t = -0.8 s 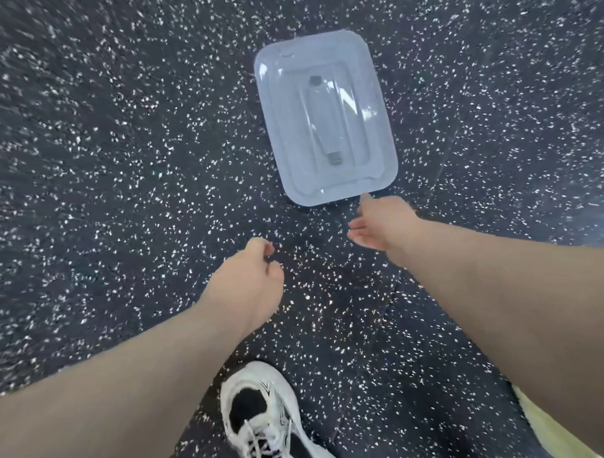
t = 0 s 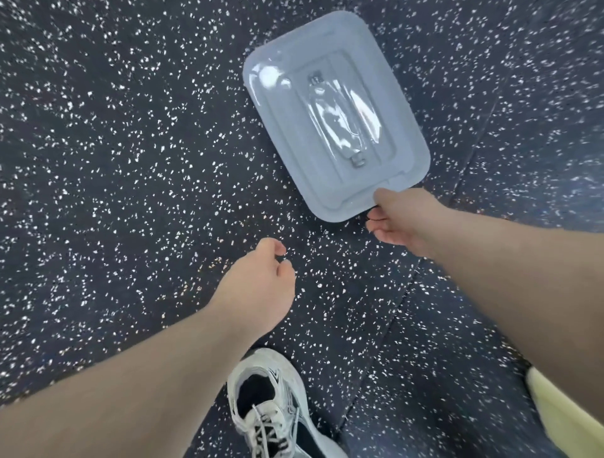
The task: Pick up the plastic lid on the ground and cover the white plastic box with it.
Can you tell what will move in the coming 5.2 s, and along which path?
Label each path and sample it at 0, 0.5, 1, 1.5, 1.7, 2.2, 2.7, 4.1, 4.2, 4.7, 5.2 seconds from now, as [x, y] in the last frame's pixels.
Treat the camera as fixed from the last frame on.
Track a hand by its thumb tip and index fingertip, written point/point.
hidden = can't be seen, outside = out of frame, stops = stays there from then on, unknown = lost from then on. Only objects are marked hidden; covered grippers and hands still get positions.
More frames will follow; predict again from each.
translucent plastic lid with gray handle: [337, 117] [429, 195] outside outside outside outside outside outside outside outside outside
white plastic box: [568, 421] [568, 421] [568, 421] [568, 421] [568, 421] [568, 421] [564, 381] [546, 358] [544, 357] [556, 363] outside
left hand: [280, 256]/[283, 245] [320, 268]/[325, 268] [478, 311]/[452, 354] outside outside outside outside [598, 396]/[555, 385] [601, 397]/[557, 387] outside outside
right hand: [376, 202]/[370, 205] [499, 262]/[484, 260] outside outside outside outside outside outside outside outside outside

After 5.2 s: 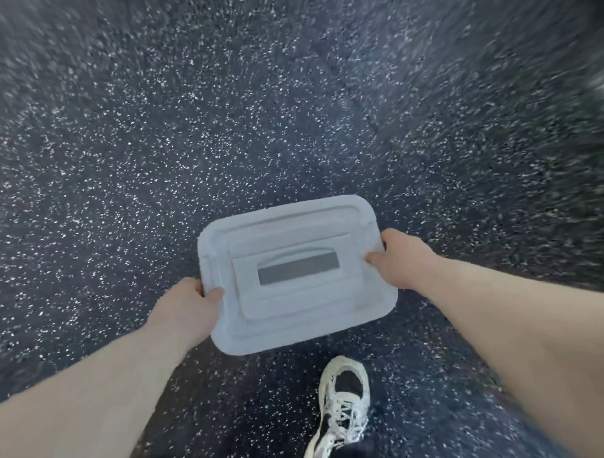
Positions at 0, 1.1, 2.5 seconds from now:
translucent plastic lid with gray handle: [298, 271] [602, 143] outside
white plastic box: [298, 276] outside outside
left hand: [216, 283]/[211, 298] [554, 92]/[542, 101] outside
right hand: [367, 250]/[381, 247] outside outside

